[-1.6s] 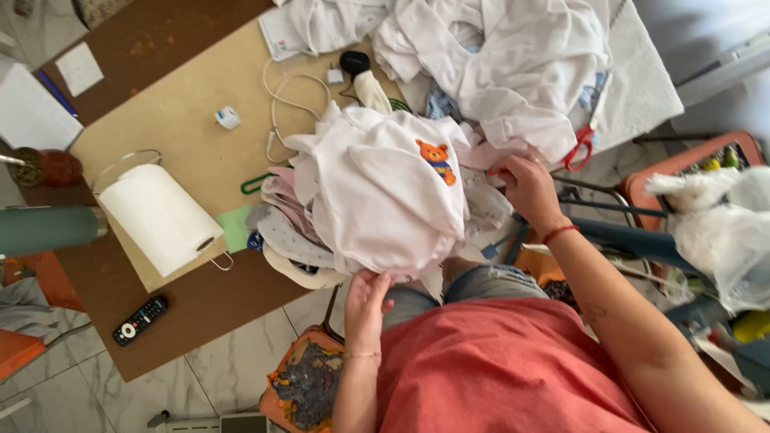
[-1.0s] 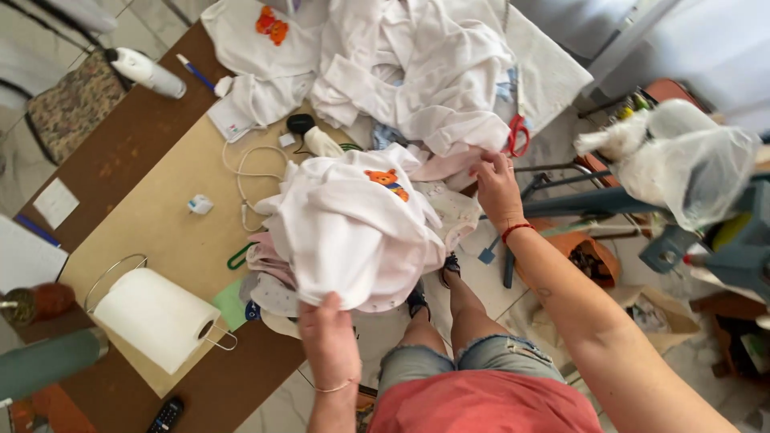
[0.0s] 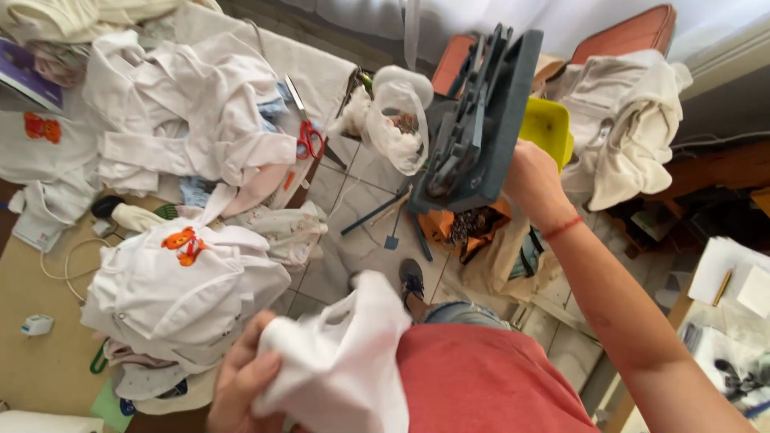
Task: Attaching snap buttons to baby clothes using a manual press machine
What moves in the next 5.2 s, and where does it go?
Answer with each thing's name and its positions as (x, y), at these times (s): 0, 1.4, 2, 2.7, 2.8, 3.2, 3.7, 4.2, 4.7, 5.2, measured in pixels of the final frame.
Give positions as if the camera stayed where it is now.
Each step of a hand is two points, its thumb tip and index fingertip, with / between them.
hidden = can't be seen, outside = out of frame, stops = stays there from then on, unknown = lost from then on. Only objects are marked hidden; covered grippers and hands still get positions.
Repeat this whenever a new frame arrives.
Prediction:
white baby bodysuit with blue-shirted teddy bear: (343, 361) (392, 246) (389, 238) (397, 239) (396, 240) (390, 238) (390, 240) (385, 242) (393, 244) (427, 251)
left hand: (273, 363)/(278, 355) (408, 266)/(409, 275) (413, 267)/(415, 277) (414, 269)/(414, 279) (415, 270)/(414, 281) (412, 271)/(412, 278) (415, 271)/(420, 269) (409, 275)/(414, 272) (407, 293)/(413, 277) (403, 250)/(413, 251)
right hand: (503, 166)/(508, 173) (442, 198)/(435, 191) (444, 205)/(444, 209) (492, 189)/(491, 187) (531, 167)/(525, 164) (530, 160)/(530, 164) (462, 183)/(469, 190) (424, 223)/(427, 222) (431, 287)/(425, 270) (450, 247)/(446, 248)

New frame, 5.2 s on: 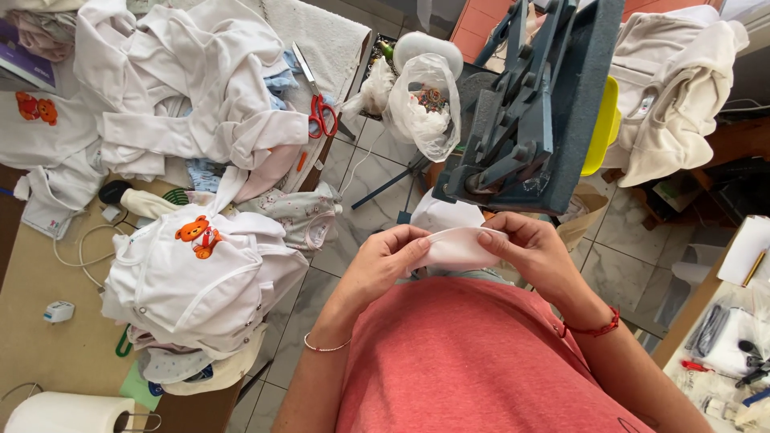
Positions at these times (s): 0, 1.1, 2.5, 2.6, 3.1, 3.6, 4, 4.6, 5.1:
white baby bodysuit with blue-shirted teddy bear: (451, 237) (438, 217) (417, 177) (411, 166) (415, 191) (425, 210) (389, 253) (406, 256) (408, 266)
left hand: (429, 240)/(438, 239) (444, 228)/(449, 231) (432, 188)/(432, 193) (430, 189)/(432, 194) (430, 190)/(433, 194) (439, 232)/(440, 227) (429, 265)/(437, 258) (424, 280)/(432, 264) (432, 276)/(442, 262)
right hand: (479, 236)/(474, 236) (462, 232)/(459, 223) (451, 189)/(451, 181) (452, 188)/(451, 181) (451, 184)/(450, 180) (455, 218)/(453, 215) (467, 151)/(466, 146) (469, 159)/(472, 143) (477, 171)/(484, 146)

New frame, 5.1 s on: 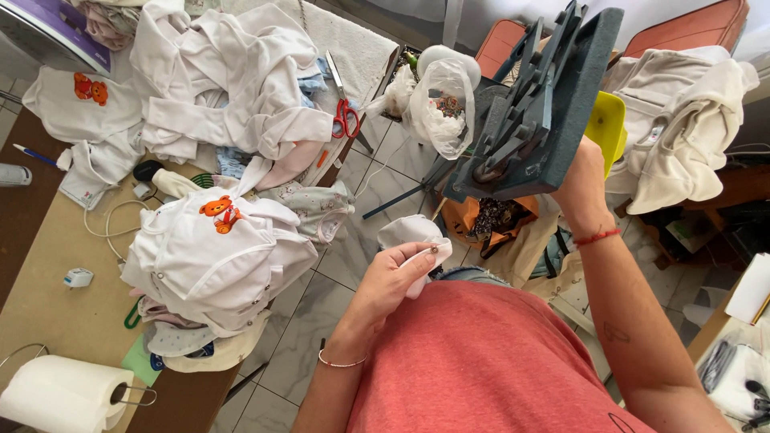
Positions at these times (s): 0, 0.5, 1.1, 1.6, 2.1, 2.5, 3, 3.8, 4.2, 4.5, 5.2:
white baby bodysuit with blue-shirted teddy bear: (415, 243) (423, 235) (439, 231) (437, 227) (426, 227) (420, 226) (415, 223) (450, 220) (451, 209) (444, 201) (425, 172)
left hand: (438, 253)/(448, 243) (443, 252)/(451, 243) (447, 251)/(454, 247) (446, 249)/(455, 242) (446, 249)/(454, 243) (444, 247)/(451, 239) (442, 248)/(450, 240) (449, 218)/(451, 220) (451, 186)/(450, 190) (448, 182)/(448, 186) (441, 180)/(439, 185)
right hand: (488, 166)/(496, 146) (468, 193)/(464, 173) (581, 136)/(583, 143) (580, 145)/(587, 143) (573, 142)/(578, 140) (489, 174)/(484, 172) (470, 197)/(461, 200) (462, 222)/(459, 221) (472, 188)/(470, 172) (481, 195)/(472, 182) (504, 197)/(491, 190)

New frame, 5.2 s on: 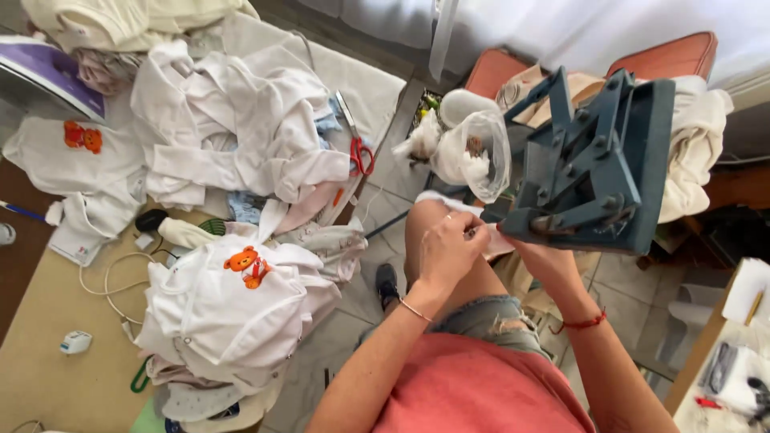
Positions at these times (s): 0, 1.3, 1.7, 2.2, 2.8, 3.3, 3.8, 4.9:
white baby bodysuit with blue-shirted teddy bear: (475, 225) (414, 314) outside outside (81, 410) outside stops
white long-sleeved baby bodysuit: (247, 132) (247, 132) (247, 132) (247, 132) (247, 132) (220, 134) (246, 296) (170, 360)
left hand: (485, 229)/(481, 232) (473, 316)/(468, 320) outside outside (116, 396)/(111, 376) (139, 402)/(138, 378) (152, 319)/(194, 294) outside
right hand: (533, 234)/(520, 228) (479, 310)/(465, 289) (436, 332)/(427, 328) (287, 431)/(297, 426) (229, 255)/(221, 251) (229, 164)/(220, 165) (138, 403)/(169, 413) (217, 416)/(236, 423)

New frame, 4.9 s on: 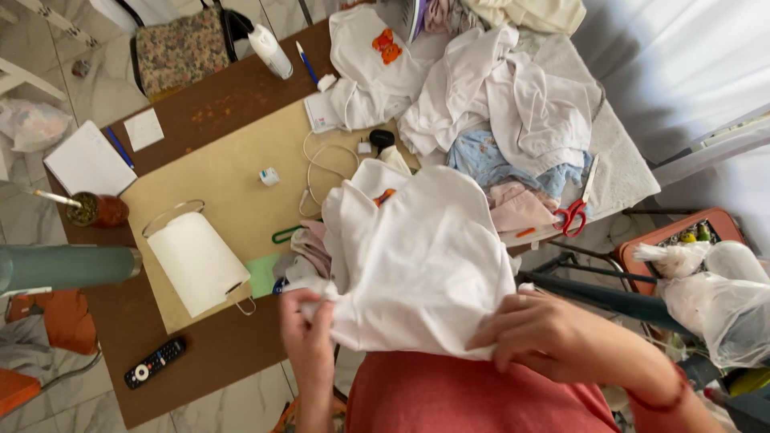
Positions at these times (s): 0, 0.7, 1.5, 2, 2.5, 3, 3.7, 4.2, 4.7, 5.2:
white long-sleeved baby bodysuit: (415, 265) (430, 261) (427, 258) (427, 258) (429, 259) (439, 258) (469, 237) (465, 244) (515, 288) (568, 358)
left hand: (328, 307)/(321, 305) (396, 256)/(400, 242) (385, 254)/(391, 244) (389, 253)/(393, 242) (383, 221)/(382, 205) (374, 255)/(359, 248) (458, 269)/(452, 263) (488, 300)/(459, 273) (485, 334)/(484, 320) (513, 347)/(530, 343)
right hand: (511, 353)/(501, 365) (468, 220)/(464, 202) (494, 213)/(499, 205) (475, 217)/(480, 205) (483, 243)/(479, 237) (515, 253)/(518, 248) (480, 268)/(477, 244) (470, 277)/(484, 273) (556, 286)/(528, 265) (641, 393)/(641, 376)

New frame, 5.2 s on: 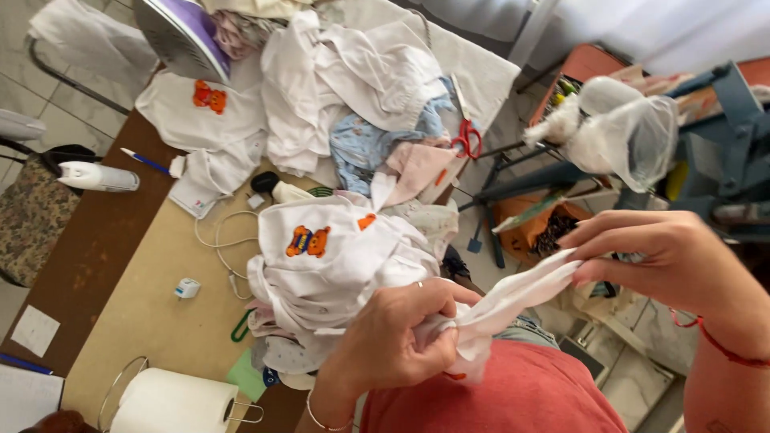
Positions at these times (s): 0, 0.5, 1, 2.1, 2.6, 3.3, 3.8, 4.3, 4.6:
white long-sleeved baby bodysuit: (487, 319) outside outside outside (742, 282) (739, 279) (738, 274) (733, 280) (716, 276)
left hand: (445, 334)/(455, 321) (668, 407)/(669, 404) outside outside/(761, 304) (710, 289)/(691, 288) (702, 284)/(686, 282) (701, 283)/(684, 285) (703, 284)/(686, 284) (692, 275)/(675, 275)
right hand: (575, 287)/(567, 270) outside outside (760, 166)/(755, 164) (738, 155)/(748, 165) (666, 226)/(655, 216) (769, 177)/(763, 177) (761, 180)/(761, 181) (730, 206)/(736, 196)

